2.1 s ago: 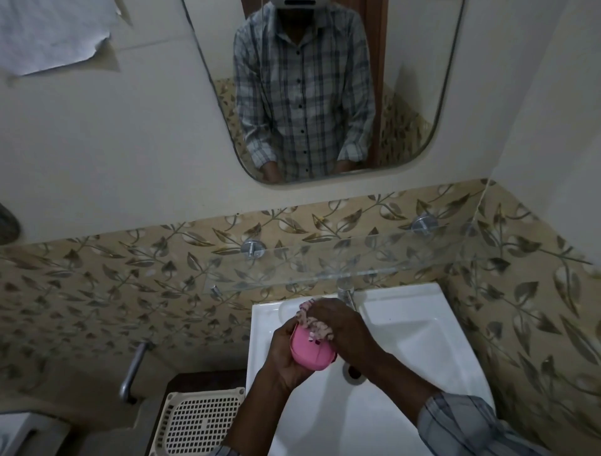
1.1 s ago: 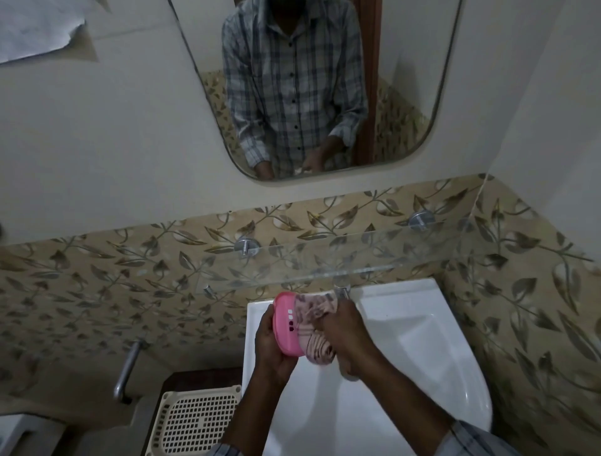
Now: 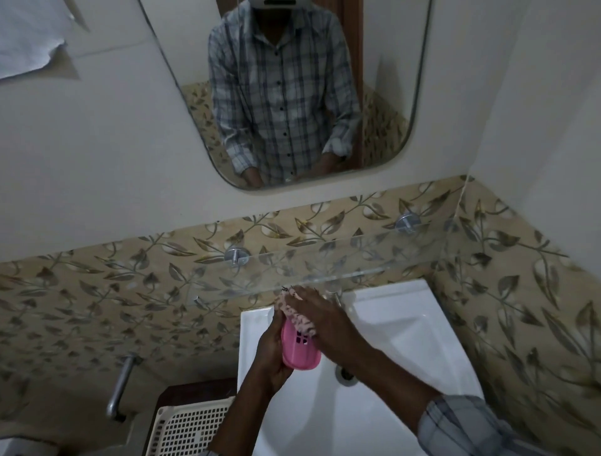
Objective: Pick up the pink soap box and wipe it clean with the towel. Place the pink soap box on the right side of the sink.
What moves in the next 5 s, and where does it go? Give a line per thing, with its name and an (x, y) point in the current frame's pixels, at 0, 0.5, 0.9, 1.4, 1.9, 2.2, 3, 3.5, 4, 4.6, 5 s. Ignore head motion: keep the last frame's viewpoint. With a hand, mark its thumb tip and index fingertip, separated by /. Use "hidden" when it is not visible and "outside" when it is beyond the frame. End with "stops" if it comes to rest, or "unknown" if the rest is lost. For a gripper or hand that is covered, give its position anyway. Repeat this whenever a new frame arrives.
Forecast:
pink soap box base: (300, 344) (285, 338) (290, 336) (289, 331) (288, 333) (291, 335) (304, 319) (388, 303) stops
checked towel: (297, 312) (299, 331) (299, 324) (314, 323) (313, 347) (328, 322) (286, 336) (264, 344) (271, 347) (290, 326) (309, 354)
left hand: (283, 311)/(305, 313) (267, 313)/(297, 317) (272, 311)/(293, 314) (279, 304)/(301, 307) (287, 303)/(297, 311) (287, 308)/(302, 318) (267, 307)/(286, 319) (257, 337)/(267, 332) (257, 336)/(270, 331) (279, 319)/(289, 310) (291, 346)/(292, 350)
right hand: (306, 321)/(291, 297) (312, 333)/(293, 313) (310, 331)/(295, 311) (330, 340)/(303, 314) (302, 329)/(294, 323) (323, 315)/(322, 311) (334, 317)/(335, 311) (405, 287)/(406, 289) (386, 309)/(387, 296) (327, 317)/(328, 335) (316, 351)/(313, 342)

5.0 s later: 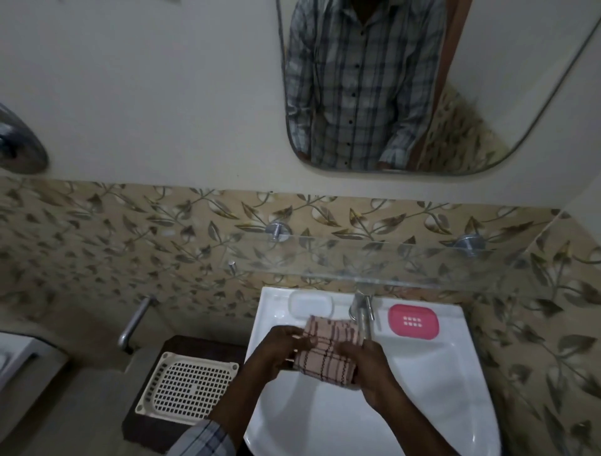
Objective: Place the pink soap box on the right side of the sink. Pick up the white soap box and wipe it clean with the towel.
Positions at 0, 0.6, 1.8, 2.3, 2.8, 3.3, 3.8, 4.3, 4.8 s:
white soap box lid with floral label: (311, 305) (311, 304) (327, 335) (326, 342) (326, 344) (316, 325) (329, 341) (320, 344) (329, 351)
checked towel: (328, 350) (354, 372) (377, 358) (377, 356) (374, 355) (368, 346) (355, 338) (342, 353) (342, 364)
left hand: (311, 336)/(310, 340) (304, 312)/(287, 303) (300, 345)/(311, 335) (302, 354)/(313, 342) (297, 361)/(312, 341) (307, 336)/(303, 328) (330, 313)/(345, 324) (328, 324)/(343, 343) (331, 328)/(343, 345)
right hand: (336, 350)/(334, 339) (358, 376)/(358, 359) (381, 356)/(382, 346) (374, 355)/(379, 341) (370, 355)/(373, 342) (364, 345)/(368, 328) (344, 334)/(353, 318) (352, 372)/(338, 346) (338, 366)/(330, 360)

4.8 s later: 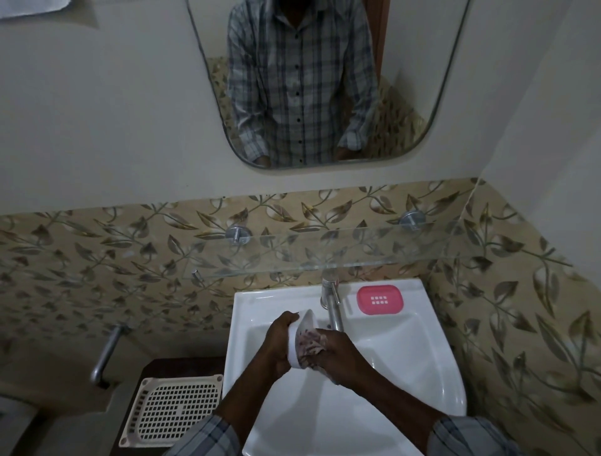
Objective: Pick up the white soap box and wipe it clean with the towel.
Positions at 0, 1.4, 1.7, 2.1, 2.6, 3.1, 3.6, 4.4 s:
white soap box lid with floral label: (300, 338) (293, 317) (292, 328) (286, 328) (297, 337) (294, 340) (291, 331) (290, 319)
checked towel: (313, 347) (319, 320) (332, 291) (298, 336) (303, 331) (297, 336) (312, 338) (301, 304)
left hand: (300, 317)/(313, 330) (283, 303)/(306, 305) (276, 312)/(303, 320) (282, 315)/(316, 322) (295, 313)/(319, 323) (295, 325)/(314, 331) (289, 309)/(311, 319) (289, 321)/(294, 330)
right hand: (309, 350)/(302, 346) (314, 315)/(309, 308) (344, 306)/(337, 273) (320, 376)/(299, 331) (318, 364)/(308, 350) (318, 348)/(295, 347) (316, 324)/(313, 328) (307, 312)/(292, 293)

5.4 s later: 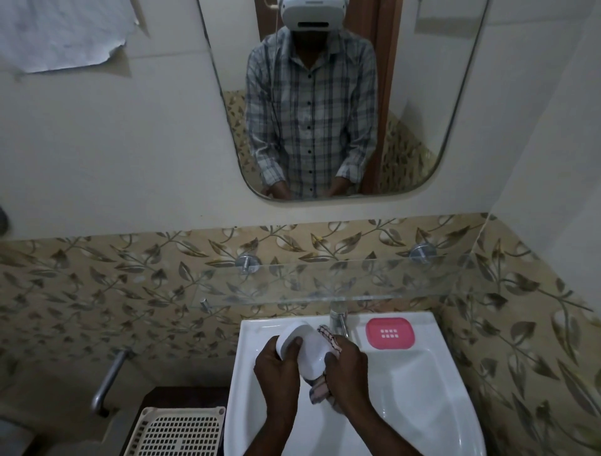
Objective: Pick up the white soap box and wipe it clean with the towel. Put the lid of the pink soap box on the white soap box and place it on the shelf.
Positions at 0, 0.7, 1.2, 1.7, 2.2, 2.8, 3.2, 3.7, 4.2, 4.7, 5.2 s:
pink soap box base: (390, 333) (390, 333) (390, 333) (390, 333) (390, 333) (390, 333) (390, 333) (390, 333) (390, 333) (392, 337) (352, 344)
white soap box lid with floral label: (304, 352) (306, 347) (299, 344) (304, 345) (301, 378) (254, 365) (243, 375) (267, 355) (303, 348) (295, 358) (320, 346)
checked towel: (325, 365) (321, 373) (323, 352) (322, 338) (301, 335) (306, 356) (276, 319) (293, 330) stops
left hand: (298, 340)/(295, 333) (293, 330)/(299, 350) (282, 331)/(289, 325) (282, 342)/(304, 347) (292, 362)/(316, 355) (236, 357)/(254, 344) (224, 369)/(249, 359) (252, 344)/(267, 338) (304, 333)/(301, 339) (299, 338)/(306, 348) (331, 341)/(326, 335)
right hand: (336, 353)/(331, 333) (321, 350)/(318, 346) (326, 340)/(325, 336) (328, 357)/(324, 324) (307, 348)/(293, 324) (313, 352)/(305, 347) (293, 325)/(281, 319) (281, 334)/(278, 346) (338, 334)/(339, 339) (389, 345)/(395, 348) (351, 331)/(354, 322)

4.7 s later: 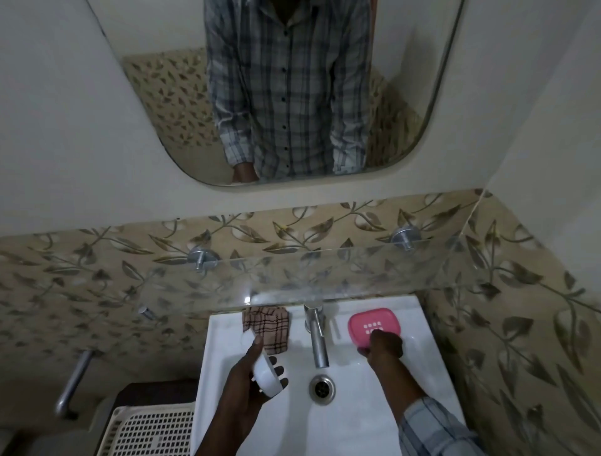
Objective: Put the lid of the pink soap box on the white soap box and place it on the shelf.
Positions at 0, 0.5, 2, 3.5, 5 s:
pink soap box base: (374, 326) (324, 348) (300, 344) (310, 316) (308, 282)
white soap box lid with floral label: (262, 365) (287, 352) (286, 343) (307, 291) (307, 260)
left hand: (265, 343)/(276, 350) (298, 349)/(295, 338) (292, 336)/(300, 329) (278, 285)/(278, 295) (237, 352)/(234, 359)
right hand: (370, 335)/(377, 337) (322, 334)/(327, 323) (296, 342)/(287, 340) (343, 263)/(339, 279) (279, 348)/(274, 343)

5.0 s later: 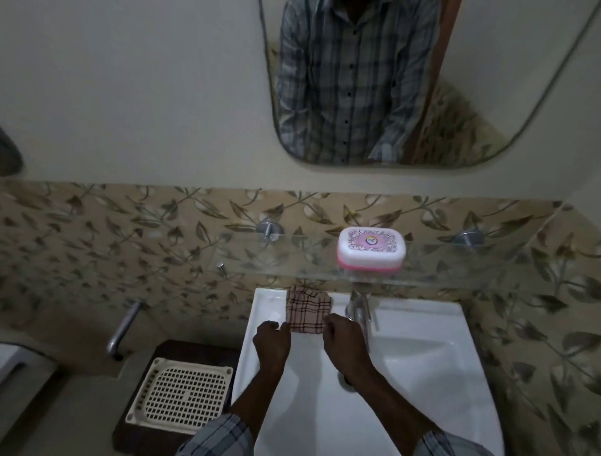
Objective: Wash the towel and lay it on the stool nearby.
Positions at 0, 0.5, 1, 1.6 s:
checked towel: (308, 309) (305, 306) (332, 330) (347, 350)
left hand: (283, 323)/(278, 329) (305, 318)/(301, 316) (333, 353)/(339, 332) (320, 310)/(332, 323)
right hand: (328, 324)/(322, 320) (322, 339)/(322, 335) (353, 300)/(320, 309) (335, 316)/(335, 306)

